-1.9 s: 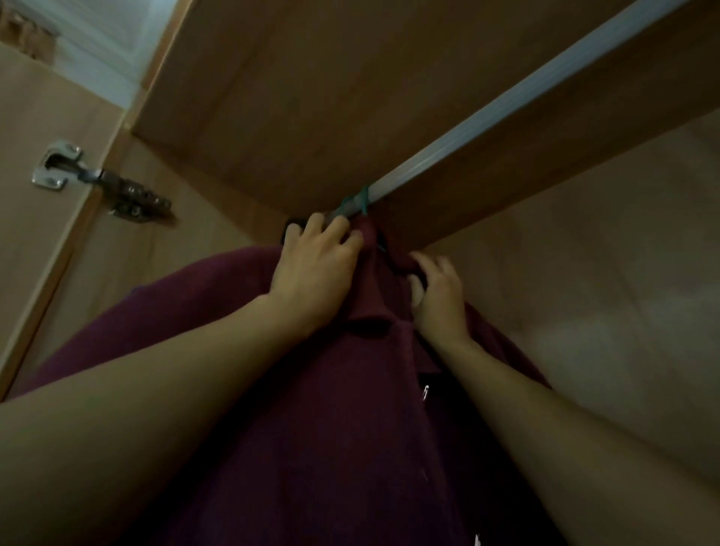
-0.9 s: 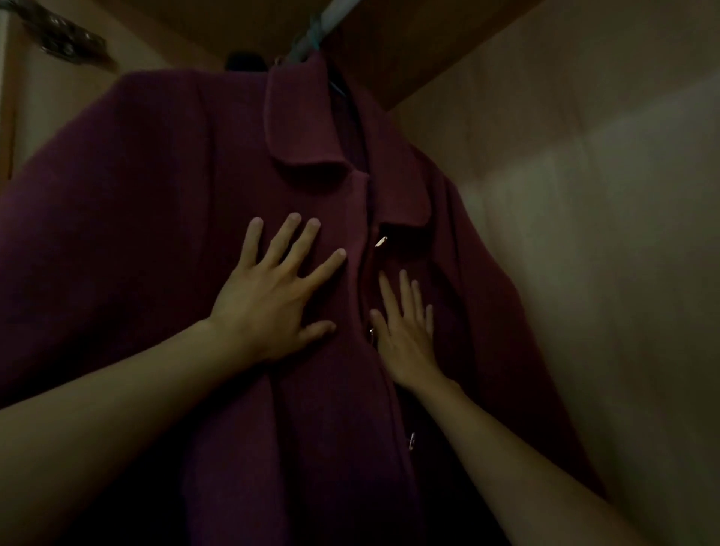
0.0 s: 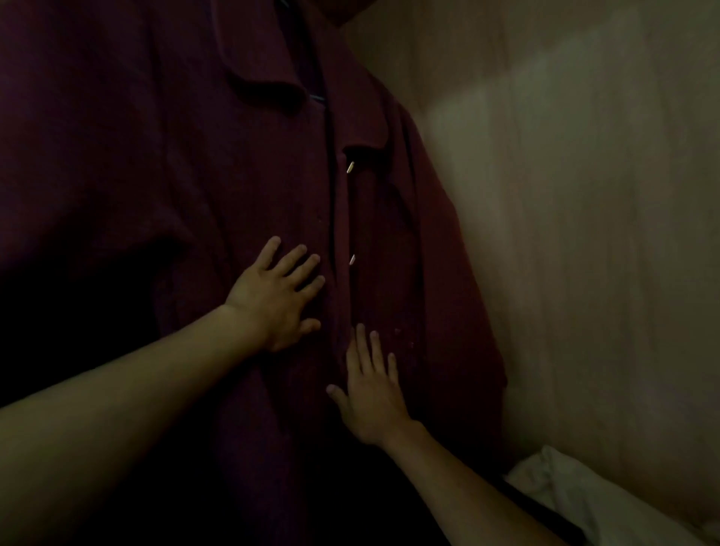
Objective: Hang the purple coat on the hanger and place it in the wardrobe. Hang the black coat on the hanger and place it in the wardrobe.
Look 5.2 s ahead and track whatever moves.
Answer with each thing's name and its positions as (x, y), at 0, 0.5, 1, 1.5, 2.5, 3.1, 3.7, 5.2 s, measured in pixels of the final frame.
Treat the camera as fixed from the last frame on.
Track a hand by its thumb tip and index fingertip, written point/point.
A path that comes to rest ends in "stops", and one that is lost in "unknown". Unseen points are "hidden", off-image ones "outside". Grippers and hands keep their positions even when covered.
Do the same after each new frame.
left hand: (323, 320)/(328, 271) (319, 403)/(325, 331) outside/(337, 415) unknown
right hand: (330, 382)/(352, 331) (306, 441)/(344, 367) outside/(433, 458) unknown

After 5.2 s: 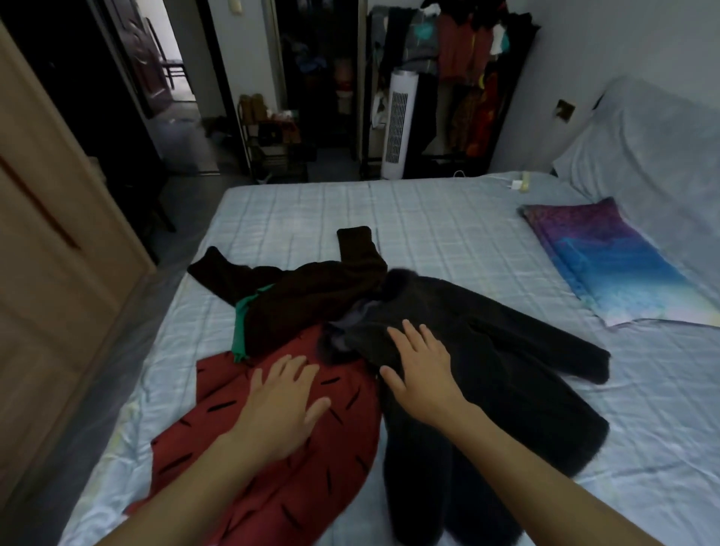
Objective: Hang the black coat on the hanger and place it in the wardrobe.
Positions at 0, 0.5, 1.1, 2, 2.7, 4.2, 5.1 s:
black coat with fur collar: (484, 388) (484, 388) (484, 388) (466, 361) (472, 362) (492, 377) (489, 375)
purple hanger: hidden hidden hidden hidden (356, 316) (457, 254) (520, 231)
left hand: (328, 398)/(317, 361) (338, 319)/(327, 301) (347, 311)/(340, 303) (381, 328)/(365, 318) (400, 324)/(398, 318) (434, 339)/(436, 313) (438, 290)/(441, 291)
right hand: (382, 364)/(393, 324) (385, 299)/(394, 271) (367, 297)/(372, 279) (381, 325)/(384, 307) (401, 335)/(396, 313) (432, 303)/(431, 308) (531, 322)/(531, 306)

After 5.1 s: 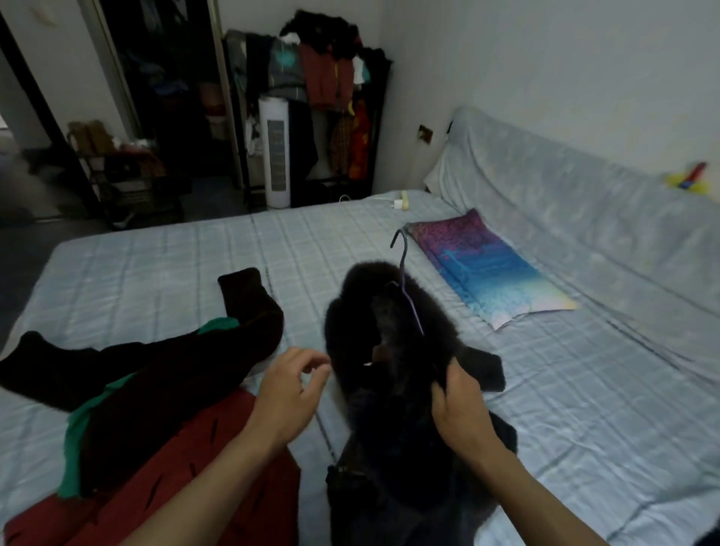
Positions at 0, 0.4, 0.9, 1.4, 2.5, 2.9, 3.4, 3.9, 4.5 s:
black coat with fur collar: (405, 417) (493, 468) (586, 497) (529, 492) outside outside (356, 545) outside (362, 526)
purple hanger: (403, 284) (522, 285) (629, 307) (552, 313) (373, 345) (321, 362) (342, 377) (303, 354) (347, 347)
left hand: (326, 367)/(332, 365) (343, 330)/(346, 312) (443, 322)/(460, 229) (395, 344)/(409, 324) (261, 387)/(255, 350) (218, 405)/(221, 357) (224, 411)/(229, 362) (198, 395)/(200, 350) (223, 403)/(230, 355)
right hand: (434, 379)/(430, 358) (594, 442)/(584, 404) outside outside/(698, 367) (489, 418)/(487, 381) (486, 391)/(483, 376) (516, 366)/(491, 340) (473, 415)/(496, 382) (522, 324)/(526, 317)

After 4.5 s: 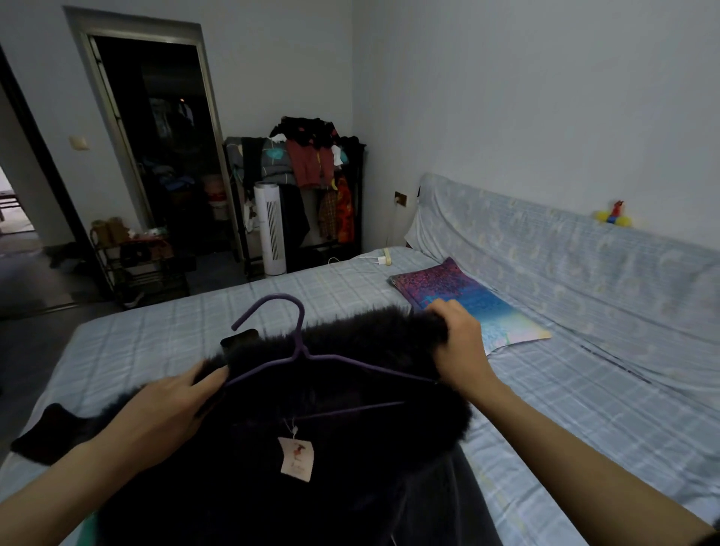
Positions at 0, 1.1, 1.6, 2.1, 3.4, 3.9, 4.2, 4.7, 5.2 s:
black coat with fur collar: (298, 439) (276, 425) (264, 414) (251, 413) (235, 392) (267, 406) (292, 407) (304, 415) (318, 429)
purple hanger: (302, 355) (281, 328) (269, 327) (275, 305) (277, 258) (314, 265) (324, 281) (333, 287) (356, 304)
left hand: (222, 396)/(226, 368) (206, 357)/(219, 331) (153, 381)/(187, 336) (164, 354)/(194, 313) (136, 315)/(180, 265) (185, 321)/(224, 270) (213, 341)/(242, 288) (217, 347)/(243, 296) (285, 352)/(300, 306)
right hand: (429, 333)/(425, 326) (426, 318)/(426, 297) (437, 334)/(418, 307) (437, 321)/(421, 298) (388, 288)/(383, 281) (358, 297)/(348, 281) (371, 291)/(351, 260) (385, 334)/(378, 310) (375, 321)/(361, 307)

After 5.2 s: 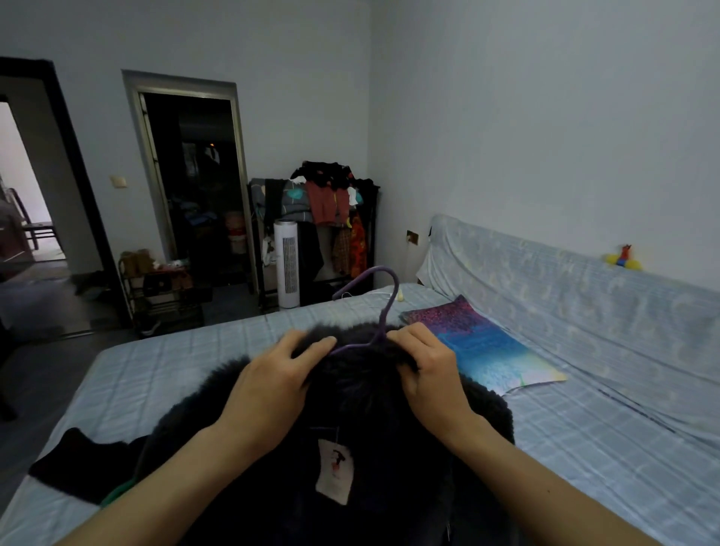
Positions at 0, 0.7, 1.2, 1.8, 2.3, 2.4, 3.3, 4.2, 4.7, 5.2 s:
black coat with fur collar: (343, 450) (338, 449) (345, 447) (365, 436) (349, 456) (346, 455) outside hidden hidden hidden
purple hanger: (379, 335) (410, 336) (389, 344) (416, 322) (381, 329) (372, 326) (23, 428) hidden hidden hidden
left hand: (314, 378)/(330, 335) (267, 390)/(308, 341) (309, 360)/(337, 354) (364, 359)/(378, 327) (353, 376)/(354, 336) (341, 370)/(345, 342) outside unknown
right hand: (396, 351)/(384, 338) (427, 358)/(412, 339) (405, 368)/(391, 356) (423, 355)/(411, 349) (393, 362)/(381, 351) (389, 362)/(376, 349) outside/(46, 475) unknown

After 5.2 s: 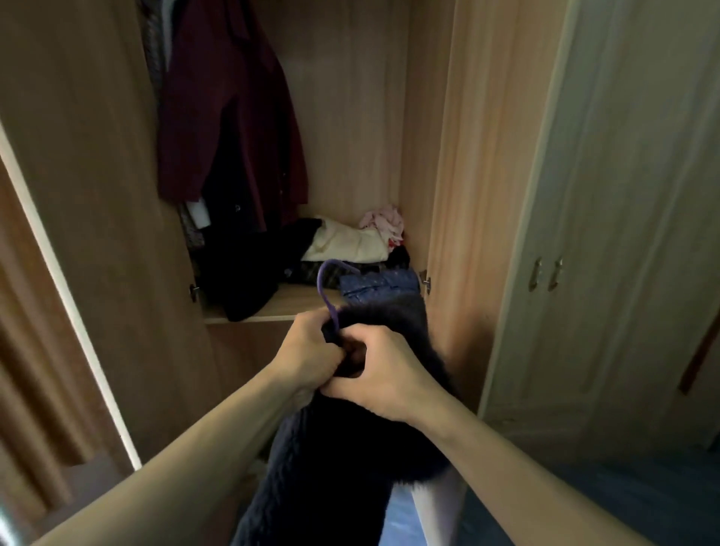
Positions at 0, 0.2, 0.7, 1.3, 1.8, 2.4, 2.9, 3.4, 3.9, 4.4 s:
black coat with fur collar: (349, 439) (344, 400) (314, 331) (328, 285) (335, 271) (317, 270) (308, 271) (301, 265) (294, 232) (270, 223)
purple hanger: (332, 311) (313, 298) (295, 257) (319, 220) (337, 214) (327, 209) (329, 203) (324, 201) (327, 168) (291, 172)
left hand: (334, 361)/(363, 323) (319, 342)/(343, 308) (294, 287)/(321, 263) (305, 246)/(329, 224) (321, 224)/(313, 224) (286, 245)/(286, 224) (252, 250)/(277, 222) (244, 264)/(252, 225) (229, 213)/(255, 186) (229, 204)/(252, 189)
right hand: (321, 387)/(329, 353) (314, 349)/(317, 310) (333, 279)/(315, 262) (340, 244)/(335, 235) (351, 235)/(349, 228) (340, 228)/(340, 221) (342, 229)/(341, 220) (334, 227)/(331, 220) (331, 200)/(326, 180) (282, 202)/(279, 181)

